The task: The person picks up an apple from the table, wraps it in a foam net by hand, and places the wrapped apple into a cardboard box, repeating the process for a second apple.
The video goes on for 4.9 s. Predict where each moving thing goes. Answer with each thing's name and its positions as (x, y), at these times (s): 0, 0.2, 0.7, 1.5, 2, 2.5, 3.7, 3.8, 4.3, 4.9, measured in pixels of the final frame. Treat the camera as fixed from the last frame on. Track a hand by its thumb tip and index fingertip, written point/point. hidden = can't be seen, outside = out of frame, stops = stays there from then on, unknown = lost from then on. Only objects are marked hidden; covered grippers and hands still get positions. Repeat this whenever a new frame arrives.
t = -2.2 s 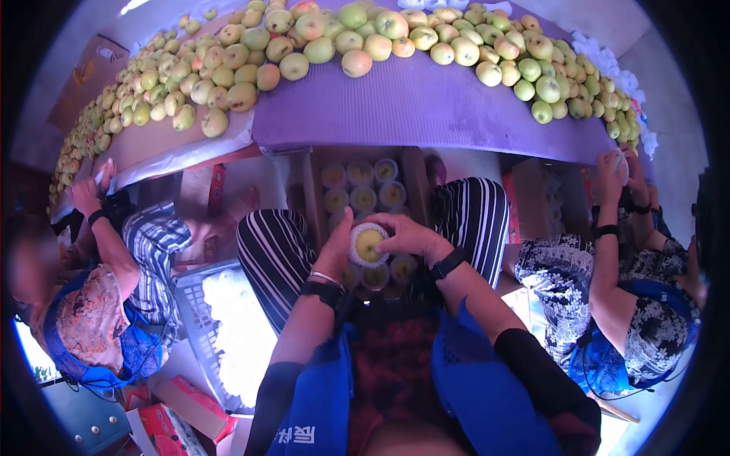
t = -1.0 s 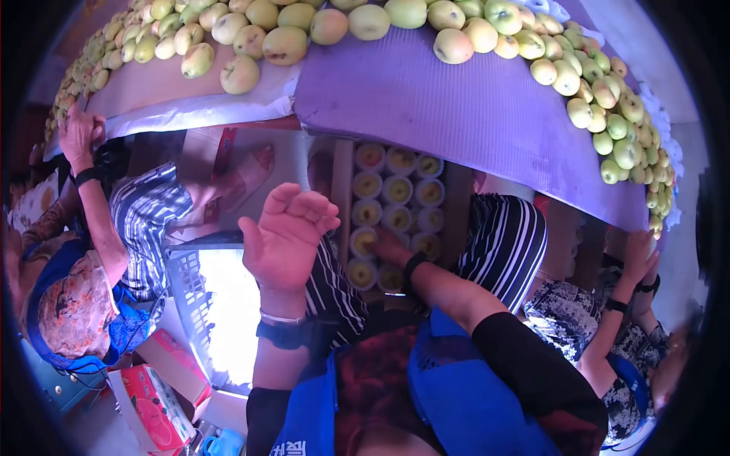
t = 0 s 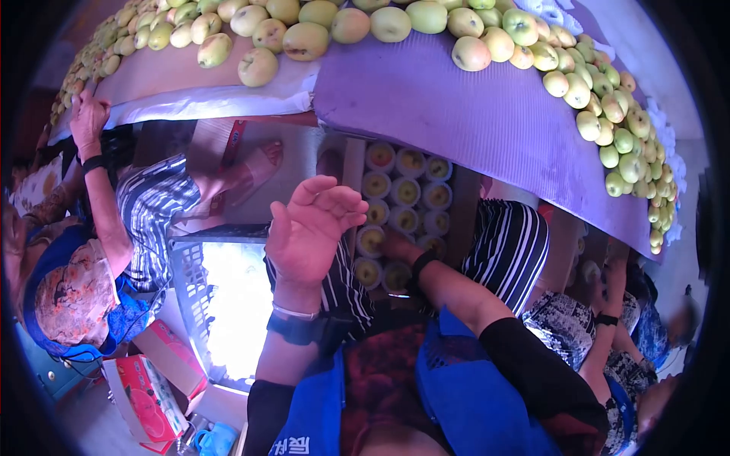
white foam net sleeve: hidden hidden hidden (266, 329) (421, 254) (426, 239) (418, 248) (417, 243) (433, 244) (404, 250)
left hand: (270, 205)/(332, 178) (274, 207)/(332, 182) (230, 293)/(225, 280) (250, 327)/(253, 321) (412, 246)/(419, 241) (424, 258)/(427, 240) (403, 238)/(424, 232) (395, 231)/(415, 222) (410, 238)/(416, 230) (410, 242)/(412, 233)
right hand: (373, 246)/(375, 227) (375, 242)/(377, 228) (398, 251)/(395, 237) (411, 263)/(403, 253) (441, 261)/(437, 251) (428, 249)/(427, 233) (444, 244)/(437, 228) (450, 248)/(445, 223) (437, 249)/(430, 235) (394, 279)/(391, 265)

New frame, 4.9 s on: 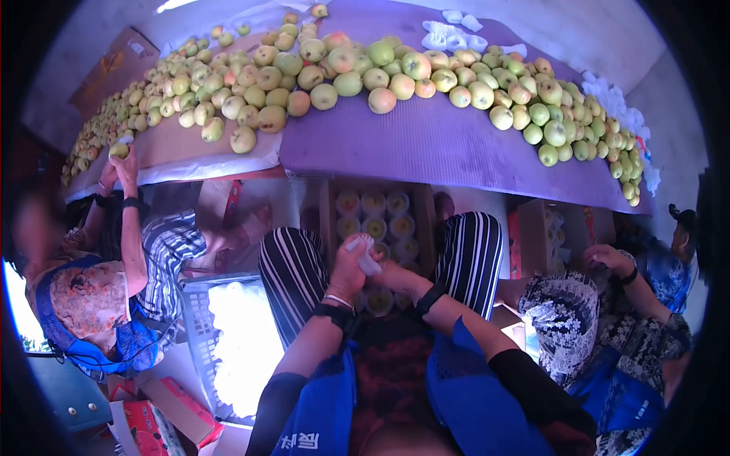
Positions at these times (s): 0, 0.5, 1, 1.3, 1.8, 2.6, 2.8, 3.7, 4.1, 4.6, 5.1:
yellow-green apple with pink blush: (382, 100) (382, 100) (382, 100) (382, 100) (382, 100) (382, 100) (377, 102) (424, 126) (407, 202) (381, 244) (378, 238)
white foam net sleeve: (365, 255) (374, 249) (390, 261) (381, 253) (380, 253) (374, 245) (373, 244) (368, 245) (365, 246) (357, 244) (362, 248)
left hand: (364, 243)/(365, 237) (371, 243)/(371, 258) (380, 251)/(373, 273) (372, 242)/(368, 267) (372, 247)/(377, 238) (355, 238)/(356, 238) (355, 237)/(355, 237) (354, 237)/(353, 238) (357, 244)/(355, 243) (358, 245)/(353, 245) (363, 244)/(361, 244)
right hand: (364, 284)/(361, 275) (357, 280)/(357, 265) (365, 282)/(367, 271) (362, 272)/(364, 262) (373, 266)/(380, 261) (390, 140)/(393, 124) (368, 115)/(365, 91) (415, 134)/(419, 111) (410, 203)/(393, 192) (388, 242)/(370, 235) (379, 239)/(369, 233)

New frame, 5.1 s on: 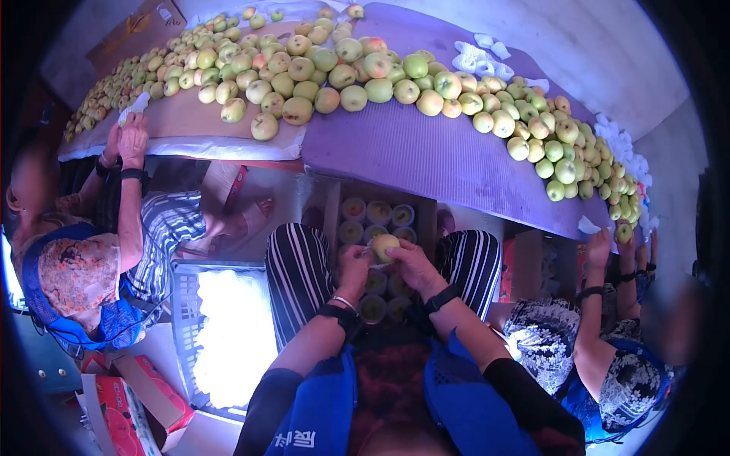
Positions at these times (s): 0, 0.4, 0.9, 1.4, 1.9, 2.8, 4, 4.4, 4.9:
yellow-green apple with pink blush: (386, 247) (388, 252) (379, 252) (378, 247) (370, 249) (380, 255) (376, 248) (387, 261) (387, 253)
white foam net sleeve: (370, 255) (374, 250) (375, 248) (380, 244) (378, 244) (391, 248) (380, 247) (390, 261) (389, 256)
left hand: (371, 251)/(368, 251) (371, 250)/(369, 250) (379, 255)/(371, 244) (377, 252)/(369, 237) (373, 247)/(367, 238) (379, 249)/(378, 239) (366, 241)/(372, 229) (385, 257)/(383, 245) (380, 250)/(381, 236)
right hand: (392, 249)/(381, 241) (381, 267)/(385, 243) (380, 269)/(380, 241) (398, 246)/(399, 239) (399, 249)/(396, 238) (404, 241)/(404, 236) (403, 248)/(409, 233) (401, 244)/(401, 234) (404, 247)/(398, 244)

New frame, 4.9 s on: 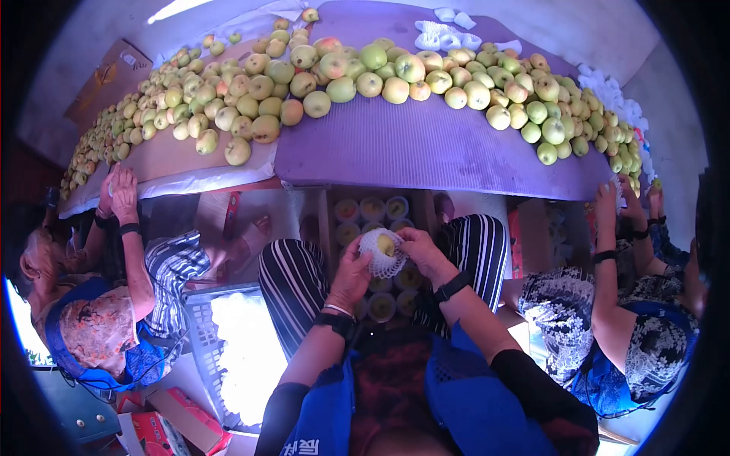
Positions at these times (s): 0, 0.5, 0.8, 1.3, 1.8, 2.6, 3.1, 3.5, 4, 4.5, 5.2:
yellow-green apple with pink blush: (382, 251) (375, 252) (385, 254) (385, 251) (390, 245) (388, 278) (387, 282) (388, 273) hidden hidden hidden
white foam net sleeve: (382, 255) (375, 257) (381, 257) (381, 253) (386, 247) (386, 279) (385, 283) (387, 274) hidden hidden hidden
left hand: (369, 251)/(370, 237) (350, 243)/(368, 239) (358, 247)/(372, 250) (355, 250)/(353, 247) (364, 244)/(364, 239) (327, 242)/(332, 242) (336, 237)/(339, 238) (327, 239)/(331, 238) (323, 241)/(327, 239) (327, 239)/(332, 238) (328, 243)/(333, 242)
right hand: (396, 243)/(391, 240) (397, 245)/(392, 228) (389, 253)/(384, 236) (394, 248)/(386, 232) (396, 242)/(391, 228) (386, 279)/(385, 260) (386, 286)/(378, 272) (386, 275)/(388, 265) (351, 260)/(356, 245) stops

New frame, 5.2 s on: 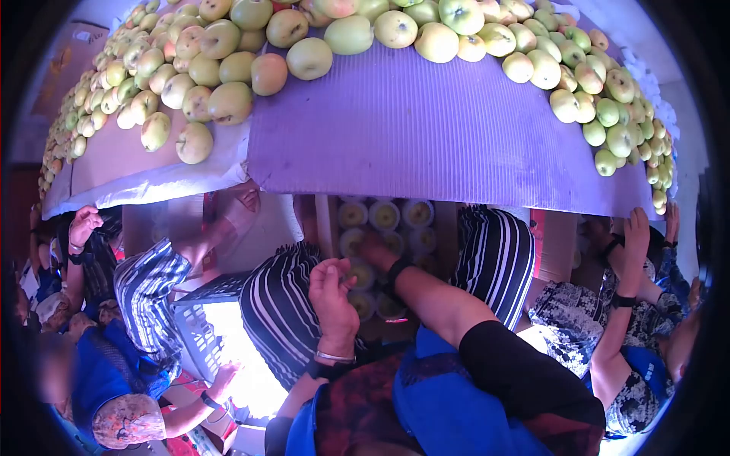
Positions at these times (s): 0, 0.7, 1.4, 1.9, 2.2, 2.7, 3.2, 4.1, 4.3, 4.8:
white foam net sleeve: hidden hidden hidden hidden (228, 371) (400, 283) (399, 270) (402, 271) (405, 273) (411, 271)
left hand: (329, 267)/(335, 263) (355, 279)/(362, 272) (265, 344)/(262, 348) (259, 357)/(257, 355) (229, 380)/(218, 373) (399, 294)/(390, 287) (386, 282)/(383, 268) (389, 277)/(387, 269) (374, 276)/(381, 262) (372, 280)/(383, 264)
right hand: (351, 247)/(357, 226) (380, 232)/(371, 211) (400, 250)/(397, 242) (398, 252)/(398, 246) (386, 272)/(379, 262) (409, 276)/(396, 256) (416, 277)/(405, 253) (411, 264)/(397, 256) (429, 264)/(408, 261) (447, 263)/(427, 245)

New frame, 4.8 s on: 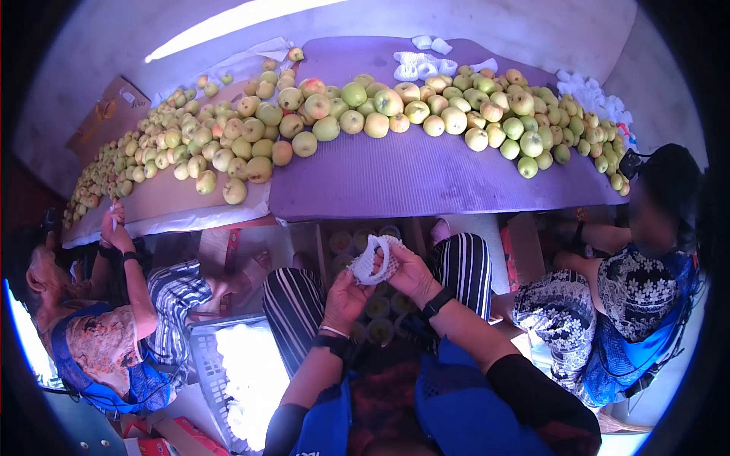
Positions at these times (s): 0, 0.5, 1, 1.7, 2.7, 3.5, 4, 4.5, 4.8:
white foam net sleeve: (374, 260) (368, 258) (361, 282) (352, 294) hidden (371, 284) (374, 286) (373, 284) (350, 274)
left hand: (348, 271)/(356, 261) (365, 276)/(362, 262) (347, 271)/(348, 266) (345, 268)/(349, 266) (344, 277)/(346, 302) (346, 275)/(352, 269) (368, 295)/(367, 278) (362, 284)/(357, 280) (332, 273)/(336, 275)
right hand: (395, 246)/(381, 239) (383, 268)/(370, 240) (368, 275)/(378, 238) (344, 303)/(342, 301) (339, 302)/(343, 302) (367, 293)/(368, 287) (369, 291)/(370, 287) (369, 290)/(369, 286) (369, 294)/(378, 274)

